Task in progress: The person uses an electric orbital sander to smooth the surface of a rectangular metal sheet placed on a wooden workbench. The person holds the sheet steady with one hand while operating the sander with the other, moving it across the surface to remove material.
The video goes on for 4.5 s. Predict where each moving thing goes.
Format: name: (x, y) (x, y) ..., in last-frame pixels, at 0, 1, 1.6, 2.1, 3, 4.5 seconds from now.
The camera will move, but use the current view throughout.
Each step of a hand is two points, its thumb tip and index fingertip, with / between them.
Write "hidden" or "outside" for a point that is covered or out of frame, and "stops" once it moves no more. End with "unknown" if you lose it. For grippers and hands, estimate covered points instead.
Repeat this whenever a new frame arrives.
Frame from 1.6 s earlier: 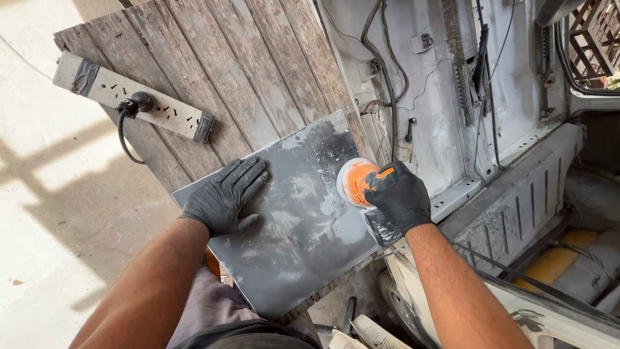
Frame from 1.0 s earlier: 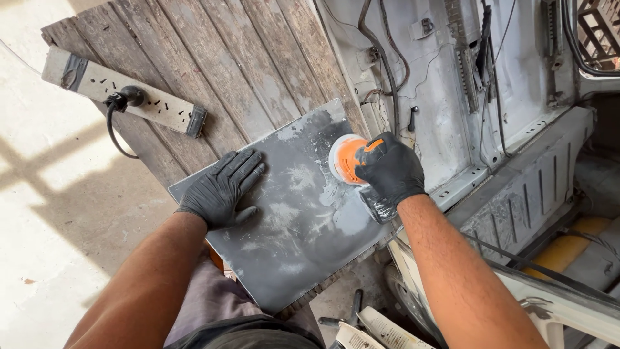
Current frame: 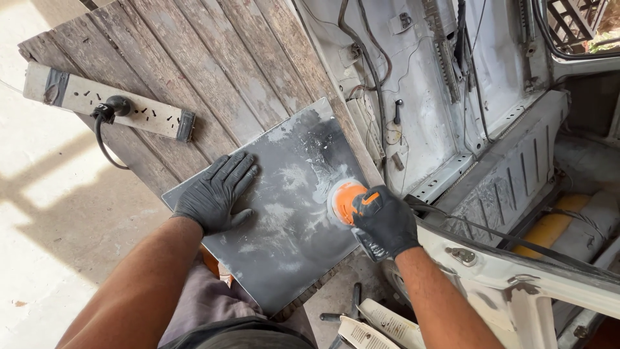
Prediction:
orange orbital sander: (355, 206) (331, 168) (327, 146) (296, 147) (316, 133) (336, 126)
right hand: (350, 216)/(367, 200) (325, 175)/(341, 157) (321, 147)/(338, 127) (286, 157)/(302, 123) (313, 136)/(330, 113) (331, 126)/(353, 111)

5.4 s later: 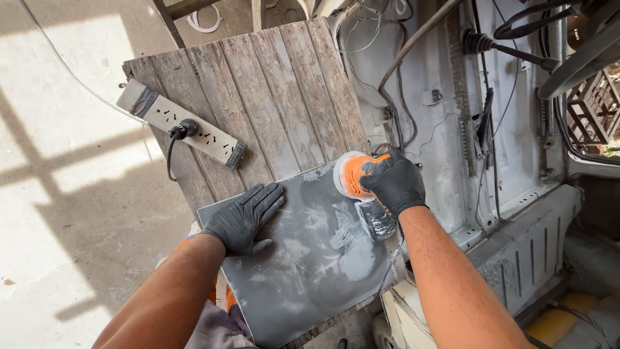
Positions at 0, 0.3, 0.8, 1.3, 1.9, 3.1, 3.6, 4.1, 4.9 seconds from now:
orange orbital sander: (362, 179) (362, 174) (355, 175) (348, 178) (329, 182) (321, 195) (335, 181) (360, 174) (359, 238)
right hand: (356, 176)/(378, 167) (358, 172)/(380, 162) (351, 174)/(371, 161) (344, 179)/(365, 167) (325, 184)/(341, 170) (312, 203)/(331, 178) (328, 183)/(347, 165) (356, 172)/(375, 159) (353, 242)/(375, 230)

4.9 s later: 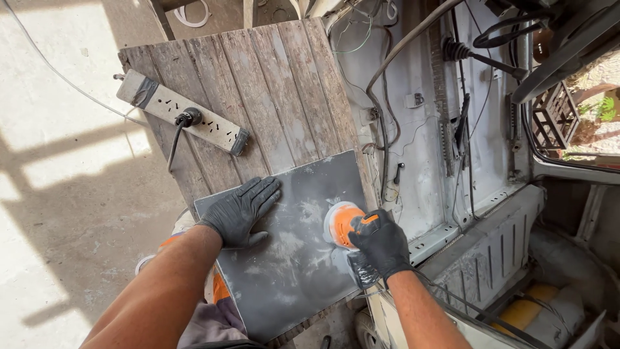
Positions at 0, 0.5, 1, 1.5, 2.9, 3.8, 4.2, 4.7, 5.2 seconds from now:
orange orbital sander: (352, 230) (361, 202) (360, 179) (361, 192) (358, 205) (346, 217) (352, 219) (363, 218) (362, 217)
right hand: (346, 234)/(366, 222) (358, 205)/(376, 194) (355, 176)/(375, 169) (359, 192)/(378, 181) (354, 206)/(374, 196) (341, 219)/(361, 209) (349, 219)/(368, 211) (360, 219)/(379, 211) (359, 217)/(377, 210)

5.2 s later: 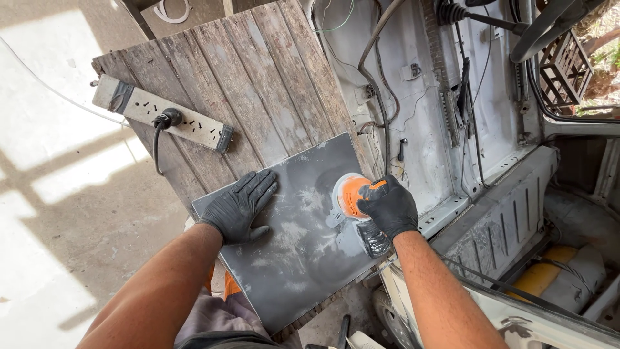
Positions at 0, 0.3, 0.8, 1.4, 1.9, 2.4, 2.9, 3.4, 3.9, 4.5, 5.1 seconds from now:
orange orbital sander: (360, 200) (358, 203) (353, 207) (345, 212) (340, 219) (334, 229) (339, 221) (345, 219) (348, 220) (352, 219) (359, 220)
right hand: (357, 201)/(375, 191) (354, 204)/(373, 195) (350, 208)/(368, 197) (340, 214)/(359, 202) (334, 226)/(352, 214) (328, 238)/(346, 226) (334, 229)/(352, 217) (342, 224)/(359, 213) (345, 225)/(362, 214) (349, 223)/(367, 212) (355, 223)/(374, 212)

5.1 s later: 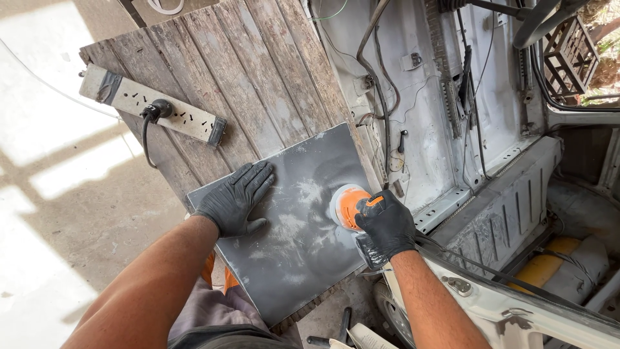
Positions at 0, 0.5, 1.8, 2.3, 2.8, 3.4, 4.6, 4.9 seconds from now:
orange orbital sander: (357, 211) (353, 223) (336, 209) (339, 205) (338, 224) (334, 239) (342, 206) (346, 228)
right hand: (353, 214)/(373, 203) (348, 229)/(367, 219) (330, 217)/(348, 202) (334, 213)/(351, 199) (333, 233)/(350, 221) (329, 251)/(345, 235) (334, 206)/(359, 197) (337, 231)/(364, 215)

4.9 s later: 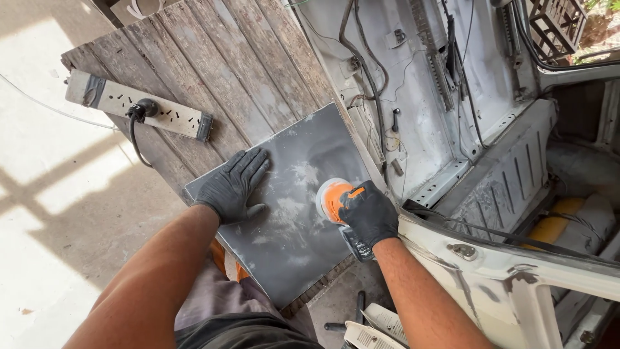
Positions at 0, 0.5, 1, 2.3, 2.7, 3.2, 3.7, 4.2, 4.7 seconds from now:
orange orbital sander: (343, 205) (350, 236) (366, 204) (362, 224) (363, 203) (361, 200) (363, 205) (362, 212) (359, 220)
right hand: (335, 208)/(360, 190) (345, 239)/(365, 227) (366, 211)/(380, 198) (361, 227)/(374, 222) (361, 207)/(375, 200) (358, 204)/(372, 196) (360, 211)/(374, 202) (362, 221)/(374, 209) (358, 227)/(372, 215)

